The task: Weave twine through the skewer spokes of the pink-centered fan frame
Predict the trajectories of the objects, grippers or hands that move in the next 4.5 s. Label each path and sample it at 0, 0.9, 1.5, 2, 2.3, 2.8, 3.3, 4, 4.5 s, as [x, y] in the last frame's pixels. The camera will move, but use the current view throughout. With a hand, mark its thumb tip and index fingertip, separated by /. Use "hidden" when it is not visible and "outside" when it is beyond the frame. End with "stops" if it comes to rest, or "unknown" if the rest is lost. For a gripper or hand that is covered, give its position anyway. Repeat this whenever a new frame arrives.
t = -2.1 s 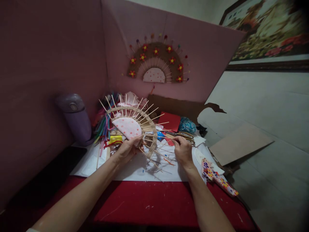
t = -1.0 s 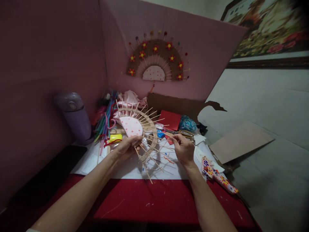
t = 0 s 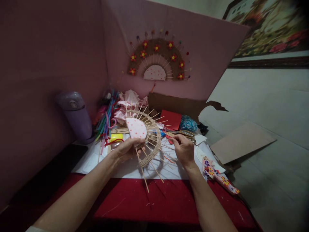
pink-centered skewer fan frame: [142, 132] [140, 132] [147, 137] [148, 139] [145, 138] [145, 138] [146, 134] [151, 117] [155, 118]
jute twine strand: [167, 135] [170, 133] [167, 134] [167, 135] [167, 134] [169, 135] [169, 136] [154, 150] [160, 148]
left hand: [144, 141]/[145, 142] [143, 139]/[144, 141] [146, 147]/[146, 147] [145, 148]/[144, 151] [143, 144]/[143, 146] [145, 143]/[144, 143] [148, 139]/[148, 142] [155, 127]/[154, 129] [162, 128]/[160, 132]
right hand: [171, 137]/[172, 140] [178, 135]/[177, 136] [171, 138]/[169, 139] [170, 139]/[169, 140] [173, 138]/[171, 138] [175, 136]/[172, 135] [175, 141]/[173, 137] [160, 157]/[155, 156] [163, 147]/[162, 150]

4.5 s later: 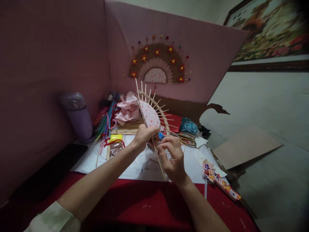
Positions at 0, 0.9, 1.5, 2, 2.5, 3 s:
pink-centered skewer fan frame: [154, 119] [187, 115] [199, 126] [192, 129] [195, 133] [198, 134]
jute twine strand: [157, 148] [157, 135] [156, 128] [156, 134] [145, 124] [142, 124]
left hand: [161, 129]/[159, 133] [175, 134]/[171, 130] [151, 120]/[150, 125] [150, 125]/[157, 135] [129, 112]/[130, 118] [131, 118]/[128, 122]
right hand: [160, 148]/[159, 150] [180, 145]/[178, 127] [193, 131]/[195, 131] [192, 132]/[190, 132] [199, 136]/[194, 133] [202, 136]/[198, 133]

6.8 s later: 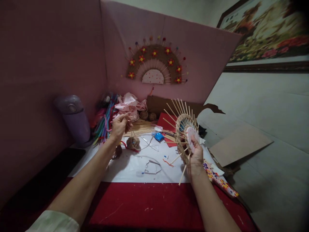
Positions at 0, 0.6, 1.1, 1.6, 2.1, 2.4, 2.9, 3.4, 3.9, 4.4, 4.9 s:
pink-centered skewer fan frame: hidden [186, 134] [186, 134] [184, 135] [183, 135] [183, 135] [182, 136] [181, 137] [180, 138] stops
ball of jute twine: [133, 143] [138, 145] [138, 145] [138, 145] [139, 144] [141, 139] [138, 137] [141, 136] stops
jute twine strand: [138, 136] [138, 129] [138, 125] [147, 166] [147, 166] [145, 154] [138, 152] [136, 161] stops
left hand: [130, 115]/[131, 120] [128, 111]/[133, 115] [133, 114]/[137, 122] [143, 136]/[137, 138] [140, 139]/[135, 140] [138, 126]/[133, 129] [134, 127]/[133, 127] [141, 143]/[139, 142] [141, 145]/[144, 134] [141, 142]/[142, 136] [141, 138]/[140, 131]

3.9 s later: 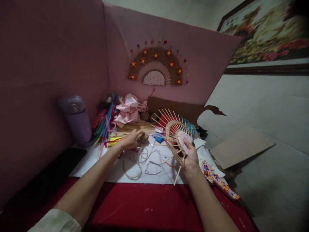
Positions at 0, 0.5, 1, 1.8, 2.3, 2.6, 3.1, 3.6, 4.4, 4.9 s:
pink-centered skewer fan frame: [180, 139] [179, 140] [178, 139] [178, 140] [178, 140] [178, 140] [177, 140] [176, 141] [174, 142] [172, 143]
left hand: [141, 145]/[144, 135] [142, 142]/[143, 137] [142, 138]/[140, 132] [140, 136]/[140, 133] [139, 132]/[140, 133] [142, 131]/[140, 134] [144, 143]/[144, 135] [142, 139]/[142, 133] stops
right hand: [182, 140]/[178, 138] [180, 140]/[177, 139] [180, 139]/[178, 139] [180, 140]/[177, 139] [180, 139]/[178, 139] [180, 140]/[177, 139] [179, 140]/[176, 139] [178, 139]/[176, 139] [175, 141]/[173, 140] [173, 142]/[169, 141]

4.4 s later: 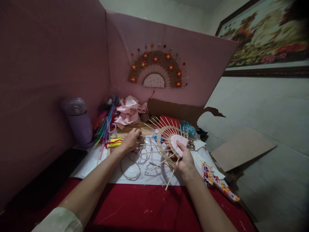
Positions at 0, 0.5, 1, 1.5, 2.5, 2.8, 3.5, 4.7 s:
jute twine strand: [134, 162] [134, 162] [134, 162] [134, 162] [135, 161] [135, 160] [136, 153] [135, 154]
left hand: [142, 139]/[142, 136] [143, 139]/[145, 139] [143, 138]/[145, 136] [143, 136]/[145, 134] [154, 140]/[150, 143] [155, 139]/[150, 140] [140, 126]/[138, 129] [144, 132]/[144, 133]

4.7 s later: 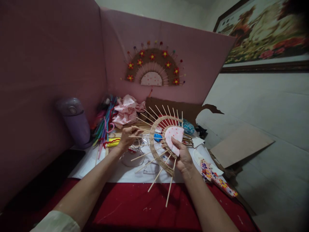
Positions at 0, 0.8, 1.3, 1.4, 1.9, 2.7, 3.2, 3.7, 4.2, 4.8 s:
pink-centered skewer fan frame: [168, 140] [165, 141] [165, 142] [165, 142] [164, 143] [162, 143] [161, 144] stops
left hand: [142, 131]/[142, 131] [143, 131]/[143, 135] [135, 126]/[135, 127] [134, 126]/[134, 127] [131, 125]/[130, 127] [143, 135]/[141, 134] unknown
right hand: [170, 138]/[168, 137] [168, 140]/[165, 139] [168, 141]/[164, 141] [168, 141]/[165, 141] [167, 142]/[164, 143] [166, 143]/[161, 142] [165, 144]/[161, 143] [166, 144]/[161, 144] [165, 145]/[161, 144] [164, 145]/[159, 142]

